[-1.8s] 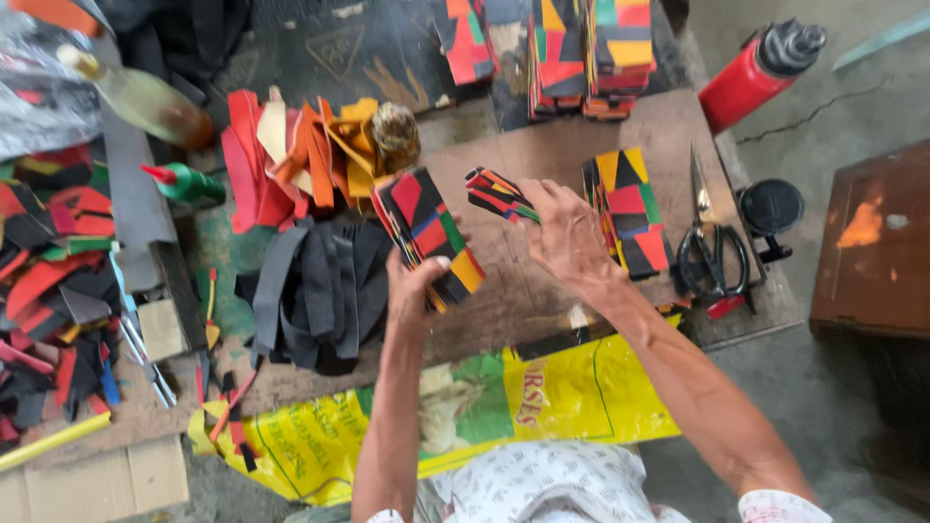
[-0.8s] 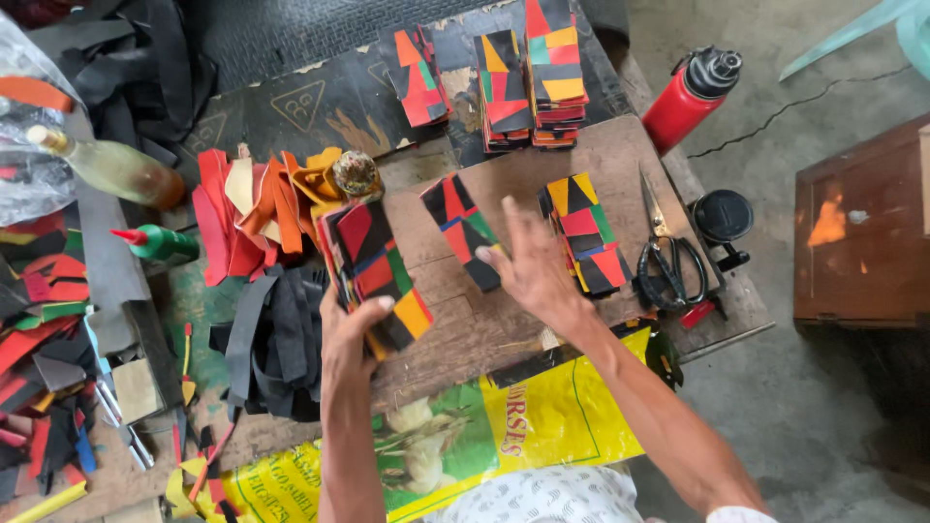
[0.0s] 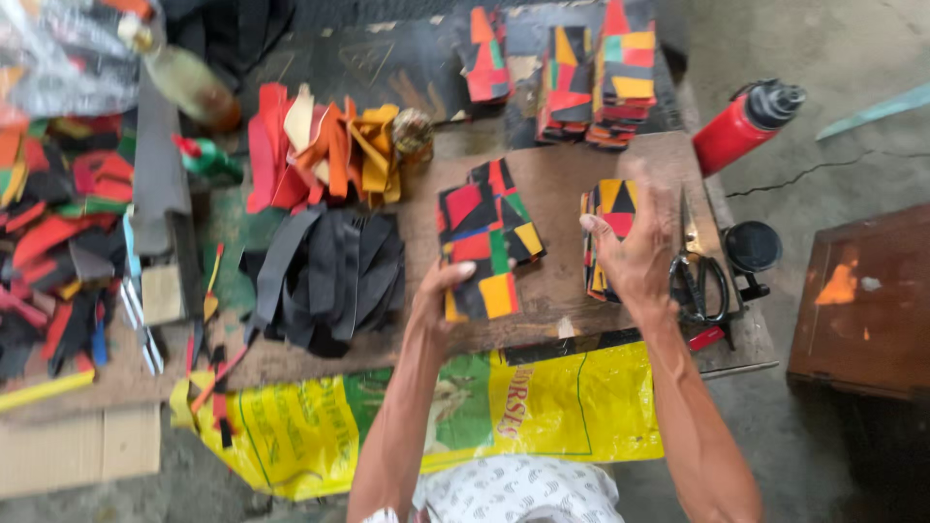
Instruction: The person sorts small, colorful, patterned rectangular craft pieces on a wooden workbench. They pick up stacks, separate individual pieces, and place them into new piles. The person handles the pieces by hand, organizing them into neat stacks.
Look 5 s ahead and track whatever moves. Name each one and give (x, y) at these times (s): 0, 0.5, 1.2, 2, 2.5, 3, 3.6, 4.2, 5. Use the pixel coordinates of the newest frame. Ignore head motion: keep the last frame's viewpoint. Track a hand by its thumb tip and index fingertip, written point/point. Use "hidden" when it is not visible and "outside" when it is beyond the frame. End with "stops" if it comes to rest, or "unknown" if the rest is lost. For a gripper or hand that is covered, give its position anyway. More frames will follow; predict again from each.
stack of patchwork pieces: (477, 254) (493, 235) (494, 237) (468, 239) (489, 234) (508, 236) (491, 235) (507, 244) (448, 248)
patchwork piece with blue stripe: (480, 253) (500, 233) (626, 217) (628, 243) (628, 243) hidden hidden hidden hidden
black and red patchwork piece: hidden hidden (497, 235) (536, 212) hidden hidden hidden hidden (506, 215)
patchwork piece with yellow band: hidden hidden hidden (472, 238) (519, 235) (626, 242) hidden hidden hidden
orange, green and black patchwork piece: hidden hidden hidden hidden hidden (512, 236) (589, 220) (628, 235) (628, 235)
red patchwork piece with yellow wedge: hidden hidden hidden hidden hidden hidden (494, 235) (519, 244) (545, 198)
left hand: (468, 269)/(490, 239) (496, 253)/(502, 229) (479, 246)/(494, 227) (447, 251)/(476, 233) (495, 246)/(499, 224) (500, 242)/(505, 223) (479, 238)/(494, 214) (497, 247)/(504, 234) (432, 250)/(441, 238)
right hand: (588, 220)/(640, 167) (523, 247)/(532, 231) (635, 215)/(646, 191) (550, 216)/(553, 205) (532, 239)/(537, 220) (631, 239)/(642, 211) (602, 225)/(613, 212) (536, 254)/(541, 235) (571, 198)/(565, 187)

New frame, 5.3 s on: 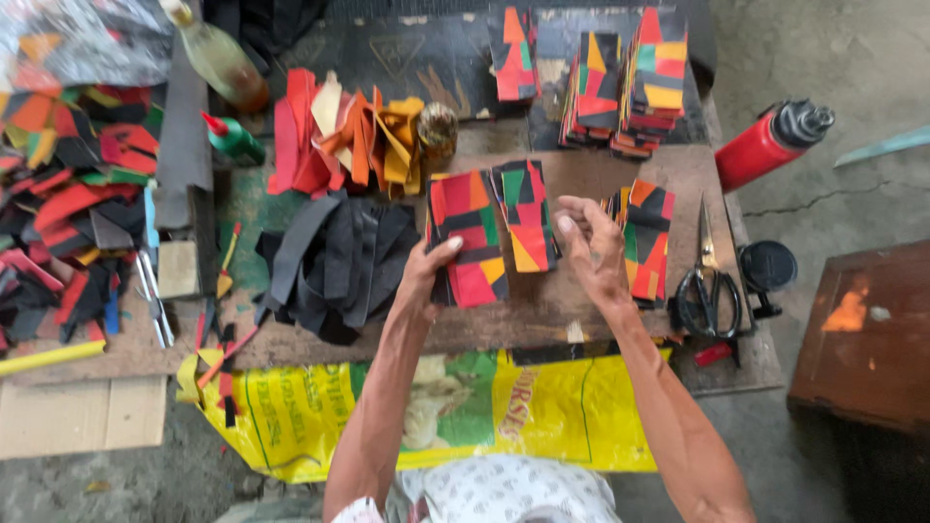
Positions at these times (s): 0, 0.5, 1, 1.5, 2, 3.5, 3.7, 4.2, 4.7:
stack of patchwork pieces: (466, 240) (488, 238) (456, 235) (470, 260) (473, 263) (488, 263) (483, 259) (474, 263) (475, 263)
red patchwork piece with yellow corner: (471, 238) (516, 227) (531, 201) stops
red and black patchwork piece: hidden hidden (461, 233) (473, 258) (476, 262) (495, 260) (493, 255) (479, 261) (479, 262)
left hand: (456, 241)/(461, 226) (487, 229)/(490, 222) (448, 233)/(462, 215) (461, 258)/(483, 248) (456, 263)/(485, 252) (491, 267)/(489, 257) (485, 263)/(482, 253) (470, 269)/(467, 252) (470, 269)/(468, 254)
right hand: (561, 218)/(563, 199) (536, 231)/(533, 214) (553, 229)/(565, 197) (517, 268)/(568, 214) (519, 269)/(565, 222) (524, 272)/(531, 250) (533, 249)/(539, 231) (512, 222)/(537, 182) (507, 217)/(540, 176)

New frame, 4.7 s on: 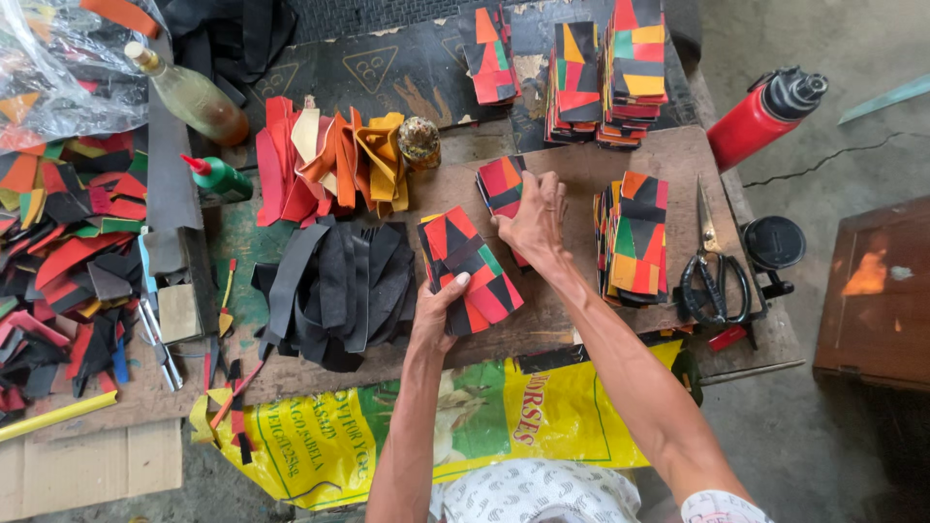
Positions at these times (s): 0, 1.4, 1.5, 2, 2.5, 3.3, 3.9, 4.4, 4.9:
stack of patchwork pieces: (468, 270) (480, 268) (467, 265) (428, 273) (470, 242) (465, 237) (473, 239) (478, 240) (483, 242)
red and black patchwork piece: (472, 269) (501, 257) (488, 255) (441, 267) (494, 237) (504, 226) (515, 221) (524, 217) (524, 217)
black, yellow and red patchwork piece: hidden hidden hidden hidden hidden (459, 235) (508, 237) (615, 219) (643, 233)
striped patchwork piece: hidden hidden hidden hidden hidden hidden (463, 227) (479, 239) (485, 241)
left hand: (463, 277)/(460, 261) (487, 275)/(488, 263) (471, 266)/(466, 253) (424, 284)/(420, 270) (475, 250)/(469, 233) (462, 232)/(470, 227) (479, 241)/(484, 233) (456, 226)/(491, 220) (468, 230)/(495, 224)
right hand: (496, 219)/(526, 174) (523, 274)/(519, 254) (534, 259)/(525, 248) (506, 231)/(533, 196) (515, 230)/(514, 220) (519, 225)/(521, 217) (518, 237)/(516, 221) (629, 215)/(636, 189) (612, 245)/(683, 195)

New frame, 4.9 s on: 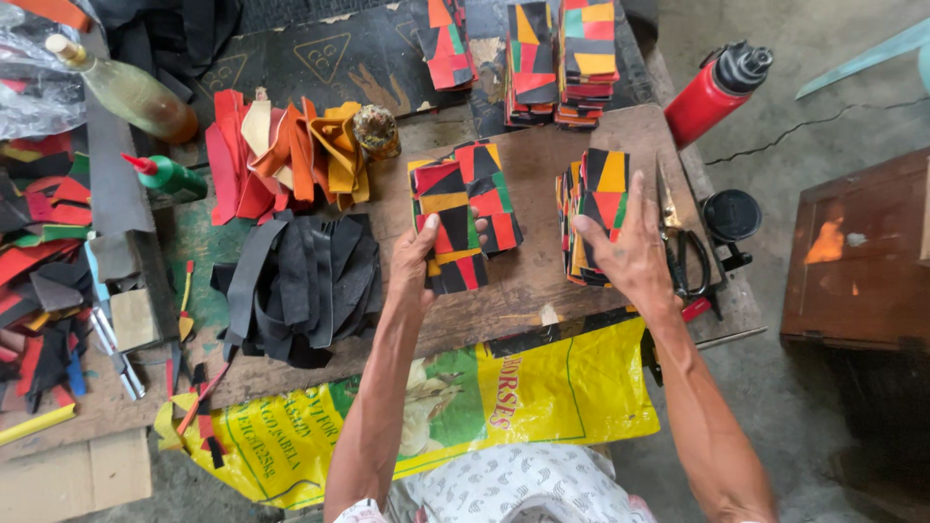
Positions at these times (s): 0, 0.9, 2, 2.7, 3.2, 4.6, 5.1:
small stack of patchwork pieces: (490, 198) (490, 198) (490, 198) (490, 198) (468, 206) (478, 170) (447, 12)
striped patchwork piece: (450, 227) (519, 219) (596, 215) hidden hidden hidden hidden
patchwork piece with pink patches: hidden (462, 233) (452, 219) (601, 216) stops
left hand: (432, 216)/(460, 210) (461, 221)/(482, 223) (423, 209)/(462, 205) (414, 223)/(422, 208) (460, 234)/(457, 207) (477, 199)/(462, 168) (443, 16)/(442, 24)
right hand: (576, 227)/(644, 175) (540, 219)/(546, 208) (621, 212)/(635, 178) (616, 209)/(638, 175) (471, 201)/(492, 175) (490, 220)/(507, 151) (546, 208)/(571, 149)

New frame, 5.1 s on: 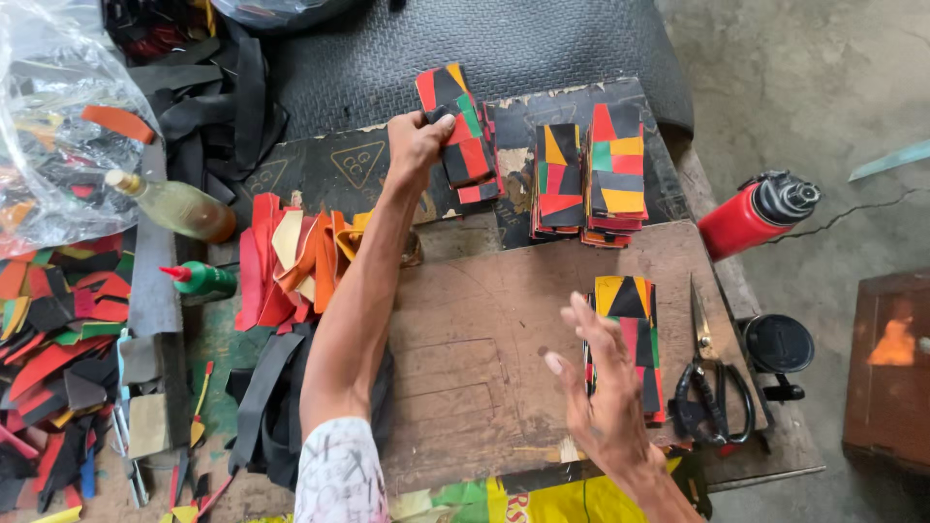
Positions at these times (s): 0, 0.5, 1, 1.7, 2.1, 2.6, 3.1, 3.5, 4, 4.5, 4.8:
small stack of patchwork pieces: (455, 126) (472, 140) (465, 142) stops
thick stack of patchwork pieces: (558, 179) (558, 179) (558, 179) (558, 179) (556, 174) (547, 142) (534, 197) (521, 380) outside (456, 476) (450, 434)
black patchwork piece with yellow wedge: hidden hidden hidden hidden hidden hidden hidden hidden hidden (481, 402) (478, 379)
left hand: (454, 115)/(454, 120) (476, 137)/(444, 121) (532, 153)/(515, 153) (556, 172)/(540, 183) (565, 166)/(546, 181) (552, 139)/(541, 147) (537, 183)/(543, 190) (520, 347)/(531, 264) (387, 498)/(335, 439) (451, 425)/(501, 374) (454, 390)/(478, 344)
right hand: (556, 354)/(581, 295) (566, 351)/(590, 297) (654, 226)/(680, 185) (601, 177)/(613, 147) (606, 175)/(615, 147) (604, 168)/(622, 147) (615, 159)/(653, 137) (567, 328)/(550, 232) (558, 459)/(530, 386) (495, 434)/(505, 394) (505, 417)/(514, 378)

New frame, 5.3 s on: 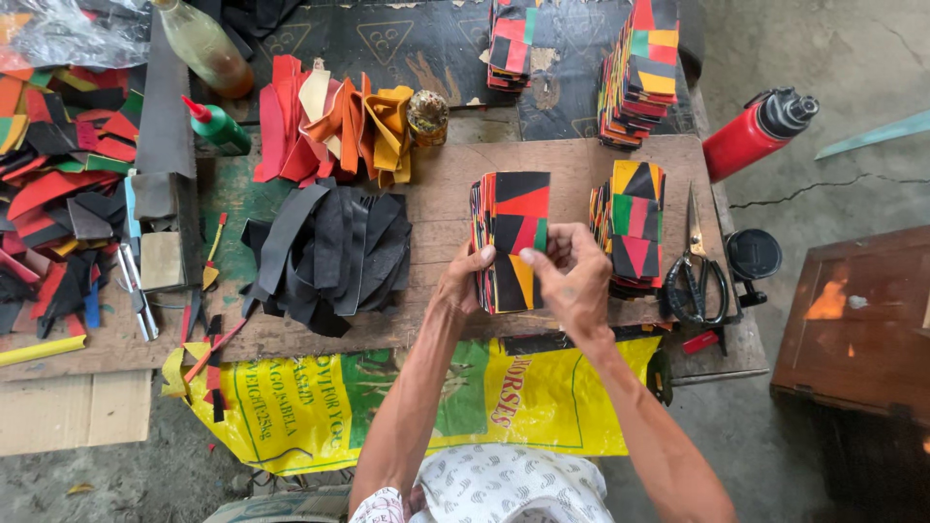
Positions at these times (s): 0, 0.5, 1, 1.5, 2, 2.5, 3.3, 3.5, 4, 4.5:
thick stack of patchwork pieces: (507, 241) (474, 254) (503, 243) (534, 236) (557, 232) (535, 231) (531, 225) (530, 225) (540, 219) (546, 226)
black patchwork piece with yellow wedge: (520, 241) (544, 175) (536, 155) stops
yellow and black patchwork piece: hidden (480, 251) (527, 237) (661, 200) (661, 200) (661, 200) hidden hidden hidden hidden
red, green and orange patchwork piece: hidden hidden hidden (542, 235) (577, 232) (662, 206) (632, 215) (631, 217) (642, 213) (642, 213)
patchwork piece with yellow centre: hidden hidden hidden hidden hidden (543, 232) (537, 225) (536, 225) (547, 219) (577, 220)
left hand: (491, 251)/(509, 226) (453, 263)/(473, 243) (498, 249)/(511, 229) (516, 239)/(530, 214) (540, 233)/(557, 212) (516, 233)/(534, 216) (513, 229)/(529, 211) (513, 229)/(530, 210) (522, 223)/(543, 208) (532, 228)/(551, 211)
right hand: (524, 250)/(542, 233) (558, 188)/(578, 161) (530, 252)/(549, 236) (669, 215)/(682, 194) (596, 234)/(612, 225) (677, 215)/(688, 203) (599, 196)/(635, 149) (599, 205)/(630, 153) (611, 201)/(621, 180) (596, 225)/(613, 208)

